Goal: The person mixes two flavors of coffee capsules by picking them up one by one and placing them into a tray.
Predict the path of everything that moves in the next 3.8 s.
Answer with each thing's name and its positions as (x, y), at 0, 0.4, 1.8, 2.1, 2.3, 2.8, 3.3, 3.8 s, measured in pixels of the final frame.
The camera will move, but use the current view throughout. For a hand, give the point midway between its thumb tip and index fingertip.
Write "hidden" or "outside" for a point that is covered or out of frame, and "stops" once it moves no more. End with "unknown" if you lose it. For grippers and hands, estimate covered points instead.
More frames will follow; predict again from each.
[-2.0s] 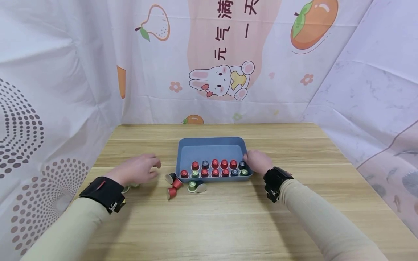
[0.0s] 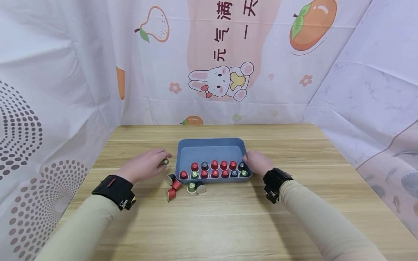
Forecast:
green coffee capsule: (165, 162) (177, 159) (184, 166) stops
left hand: (171, 164) (183, 162) (189, 166) (189, 167) (189, 168) (189, 168) (181, 168) (164, 173)

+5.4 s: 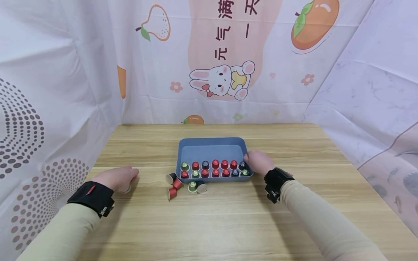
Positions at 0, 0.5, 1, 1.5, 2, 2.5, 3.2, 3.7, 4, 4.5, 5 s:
green coffee capsule: (127, 189) (136, 181) (149, 167) (161, 160) (174, 155) (184, 154) (186, 159) stops
left hand: (130, 184) (138, 178) (153, 170) (164, 164) (178, 157) (188, 155) (189, 158) (189, 160) (188, 160) (187, 159) (178, 164)

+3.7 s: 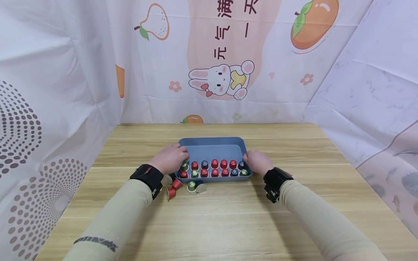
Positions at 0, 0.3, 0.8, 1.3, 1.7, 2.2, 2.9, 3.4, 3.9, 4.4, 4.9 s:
black coffee capsule: (172, 178) (172, 178) (172, 178) (172, 178) (172, 178) (172, 178) (169, 176) (169, 171) (171, 161) (180, 156) (190, 155)
left hand: (188, 159) (187, 160) (186, 159) (177, 164) (175, 170) (173, 172) (170, 180) (172, 174) (175, 163) (185, 159) (195, 158)

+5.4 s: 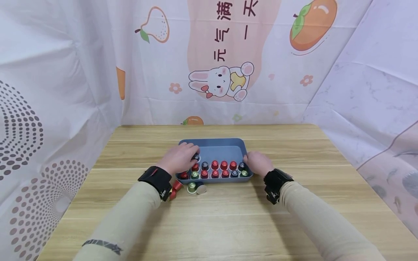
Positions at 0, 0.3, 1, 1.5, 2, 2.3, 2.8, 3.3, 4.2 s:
left hand: (201, 159) (201, 158) (199, 160) (199, 158) (194, 161) (190, 164) (184, 176) (179, 190) (173, 191)

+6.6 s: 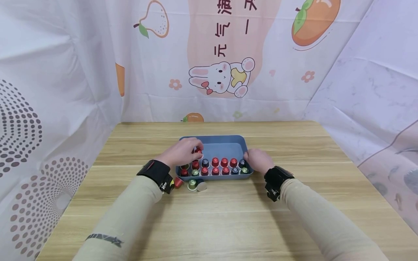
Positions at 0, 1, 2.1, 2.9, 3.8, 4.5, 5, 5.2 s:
left hand: (206, 154) (209, 151) (211, 155) (207, 154) (196, 171) (188, 182) stops

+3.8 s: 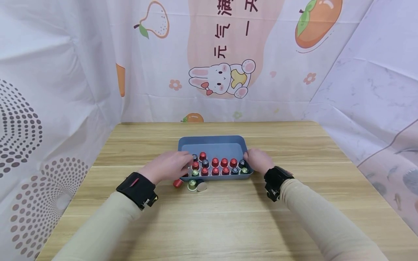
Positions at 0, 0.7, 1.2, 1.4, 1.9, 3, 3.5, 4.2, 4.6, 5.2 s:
red coffee capsule: (178, 183) (178, 183) (177, 180) (176, 179) (173, 177) (182, 150) (185, 149) (186, 151) stops
left hand: (193, 172) (184, 183) (183, 181) (183, 180) (177, 180) (187, 154) (190, 150) (188, 151) stops

